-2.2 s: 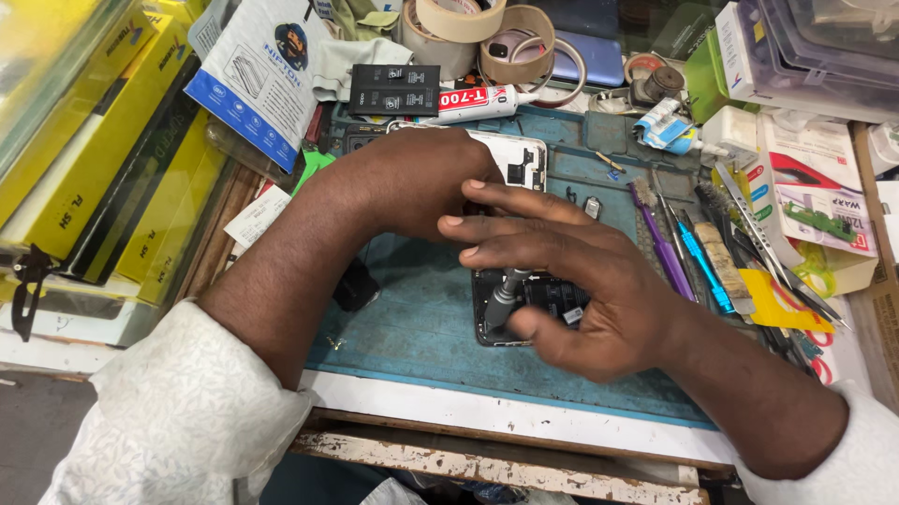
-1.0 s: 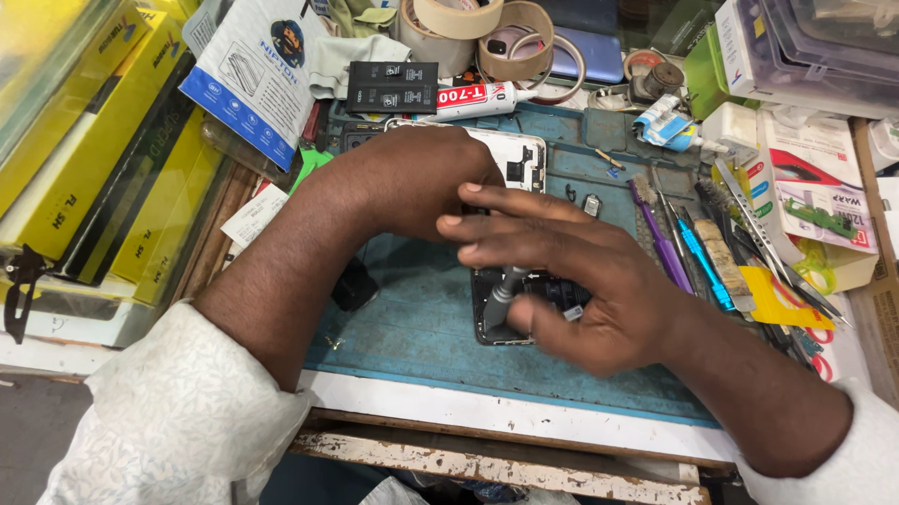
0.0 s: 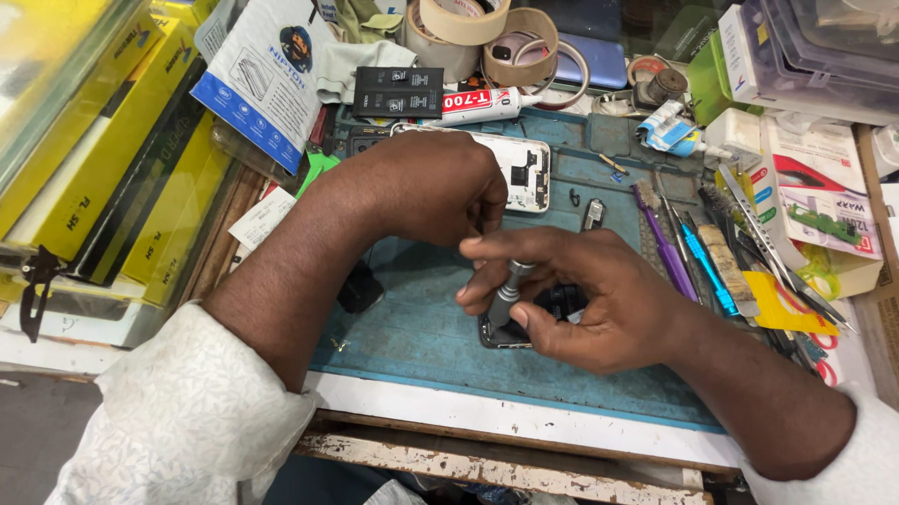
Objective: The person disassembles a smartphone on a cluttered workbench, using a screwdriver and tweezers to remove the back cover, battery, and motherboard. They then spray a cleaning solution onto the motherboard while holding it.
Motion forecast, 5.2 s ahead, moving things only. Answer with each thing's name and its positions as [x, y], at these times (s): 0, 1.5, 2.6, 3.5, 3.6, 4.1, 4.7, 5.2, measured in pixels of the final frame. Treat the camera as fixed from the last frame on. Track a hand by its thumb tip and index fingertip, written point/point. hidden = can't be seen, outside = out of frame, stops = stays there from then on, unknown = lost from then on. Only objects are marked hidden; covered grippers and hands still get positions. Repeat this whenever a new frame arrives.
grey precision screwdriver: [507, 295] [642, 135] [647, 177] [641, 208] stops
thin metal pry tool: [674, 231] [674, 231] [674, 231] [674, 231] [674, 231] [674, 231] [710, 231] [794, 143]
left hand: [469, 245]/[481, 225] [495, 192]/[497, 181] [500, 208]/[499, 187] [490, 258]/[482, 236] [492, 262]/[490, 235] [493, 360]/[493, 266] [491, 362]/[515, 252] [481, 347]/[498, 267]
right hand: [515, 315]/[470, 246] [608, 154]/[644, 56] [614, 197]/[614, 148] [683, 227]/[701, 235] [687, 233]/[702, 241] [691, 231]/[712, 234] [698, 210]/[718, 218] [836, 91]/[819, 123]

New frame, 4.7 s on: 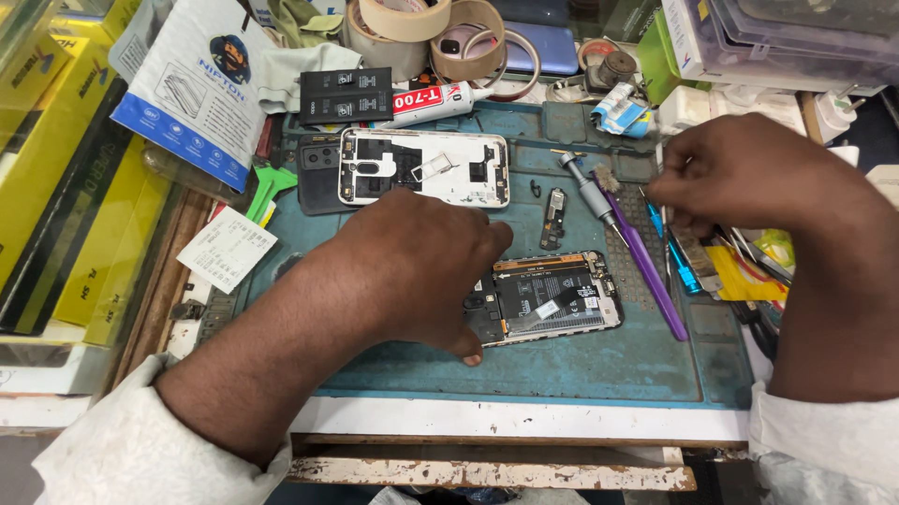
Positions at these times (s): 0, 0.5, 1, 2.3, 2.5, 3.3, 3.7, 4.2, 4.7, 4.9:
thin metal pry tool: [664, 217] [731, 128] [754, 137] [561, 284] [554, 265] [652, 136] [650, 140] [643, 144] [619, 143] [626, 136]
black motherboard cover plate: [483, 309] [483, 309] [483, 309] [478, 285] [467, 257] [498, 121] [468, 116] [537, 154] [549, 184] [536, 179]
left hand: [464, 368]/[479, 254] [452, 355]/[463, 271] [451, 358]/[458, 279] [483, 321]/[454, 273] [476, 284]/[466, 252] [454, 144]/[450, 133] [425, 130]/[424, 127] [496, 160]/[495, 154] [475, 182]/[473, 169] [470, 214]/[464, 197]
right hand: [654, 195]/[674, 201] [768, 71]/[755, 103] [799, 89]/[764, 134] [527, 302]/[519, 276] [526, 287]/[521, 261] [576, 168]/[572, 141] [579, 160]/[580, 151] [568, 158]/[579, 153] [575, 170]/[584, 181] [589, 150]/[581, 140]

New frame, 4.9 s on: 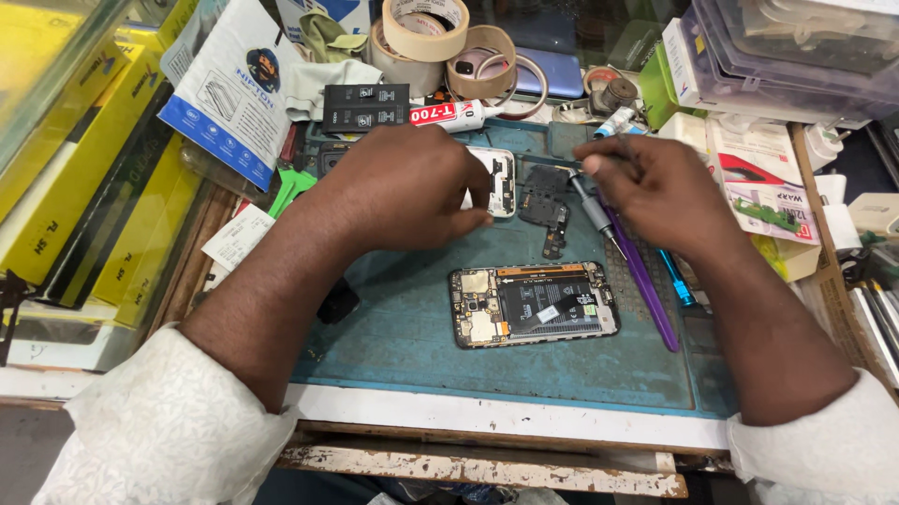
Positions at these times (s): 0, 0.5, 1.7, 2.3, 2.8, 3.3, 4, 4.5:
opened smartphone with exposed battery: [534, 304] [534, 304] [525, 306] [506, 320] [497, 324] stops
thin metal pry tool: [625, 157] [731, 155] [556, 285] [541, 304] [544, 286] [494, 290] [493, 291] [518, 288]
left hand: [476, 225]/[471, 209] [439, 233]/[419, 212] [437, 300]/[425, 261] [427, 295]/[428, 266] [417, 289]/[405, 259] [425, 286]/[400, 259] [420, 281]/[390, 257] [426, 294]/[393, 266]
right hand: [590, 169]/[583, 160] [778, 119]/[682, 173] [529, 355]/[545, 287] [509, 371]/[531, 303] [501, 338]/[518, 294] [473, 311]/[475, 295] [485, 302]/[468, 296] [499, 300]/[487, 286]

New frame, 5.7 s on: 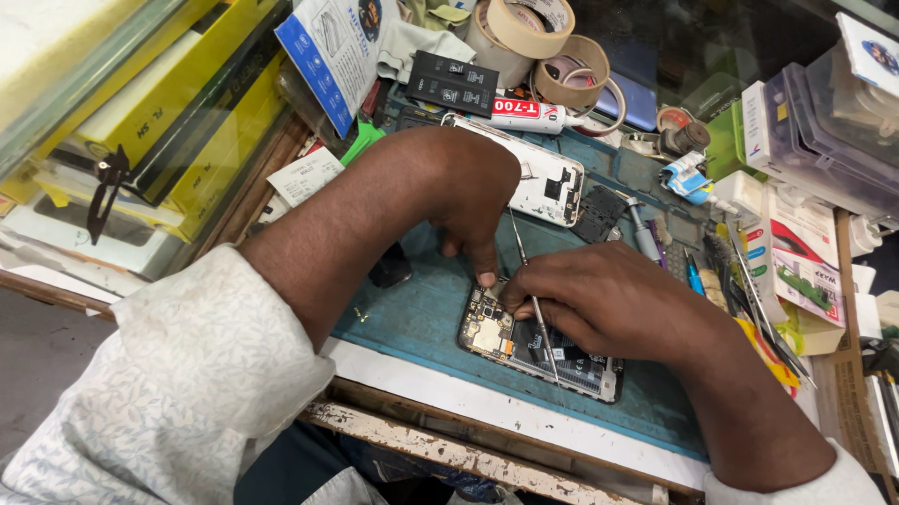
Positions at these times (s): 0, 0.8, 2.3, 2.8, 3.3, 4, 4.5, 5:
thin metal pry tool: [534, 297] [554, 296] [536, 295] [534, 293] [534, 295] [535, 300] [533, 332] [519, 337]
right hand: [536, 311]/[518, 304] [552, 302]/[535, 290] [537, 303]/[519, 293] [533, 310]/[524, 295] [534, 308]/[524, 293] [531, 306]/[526, 293] [531, 350]/[526, 339] [516, 358]/[508, 343]

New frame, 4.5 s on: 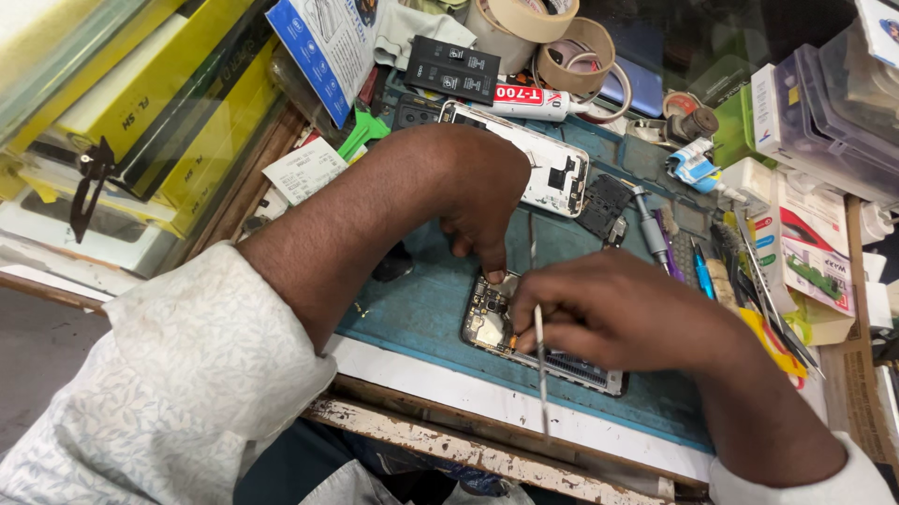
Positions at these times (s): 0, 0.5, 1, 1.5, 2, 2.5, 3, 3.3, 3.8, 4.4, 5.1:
thin metal pry tool: [539, 325] [525, 331] [518, 326] [519, 331] [594, 285] [673, 237] [653, 237] [652, 239] [632, 244] [625, 243] [634, 220]
left hand: [482, 285]/[454, 249] [481, 285]/[456, 250] [477, 281]/[457, 246] [478, 282]/[458, 252] [491, 280]/[465, 253] [482, 275]/[480, 258] [479, 268]/[476, 255] [478, 268]/[476, 254] [475, 268]/[472, 253] [474, 270]/[471, 252] [480, 276]/[475, 256]
right hand: [537, 344]/[532, 332] [522, 352]/[514, 337] [520, 350]/[508, 336] [514, 348]/[512, 338] [627, 260]/[585, 262] [613, 255]/[586, 263] [599, 258]/[575, 271] [586, 265]/[569, 269] [569, 270]/[549, 269] [567, 274]/[546, 281] [574, 261]/[568, 271]

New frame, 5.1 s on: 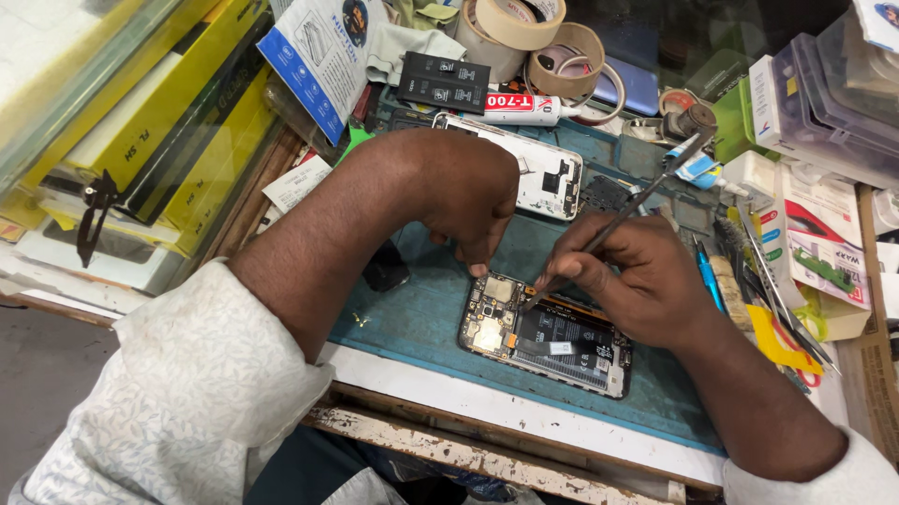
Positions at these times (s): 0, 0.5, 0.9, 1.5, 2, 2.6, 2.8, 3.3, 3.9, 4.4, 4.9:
thin metal pry tool: [620, 217] [630, 201] [625, 208] [624, 203] [602, 237] [653, 257] [643, 270] [571, 310] [576, 310] [570, 312] [591, 313]
left hand: [471, 280]/[465, 261] [476, 279]/[473, 265] [479, 278]/[471, 265] [477, 278]/[472, 264] [476, 279]/[473, 262] [476, 285]/[467, 266] [475, 290]/[465, 266] [473, 240]/[453, 234] [492, 225]/[477, 240] [484, 240]/[470, 249] [499, 211]/[499, 201]
right hand: [561, 261]/[558, 271] [566, 238]/[566, 248] [557, 248]/[558, 255] [557, 243]/[556, 252] [556, 257]/[556, 258] [564, 265]/[564, 251] [562, 265]/[556, 253] [521, 388]/[536, 288] [523, 381]/[539, 288] [519, 378]/[548, 299] [530, 319]/[558, 287]

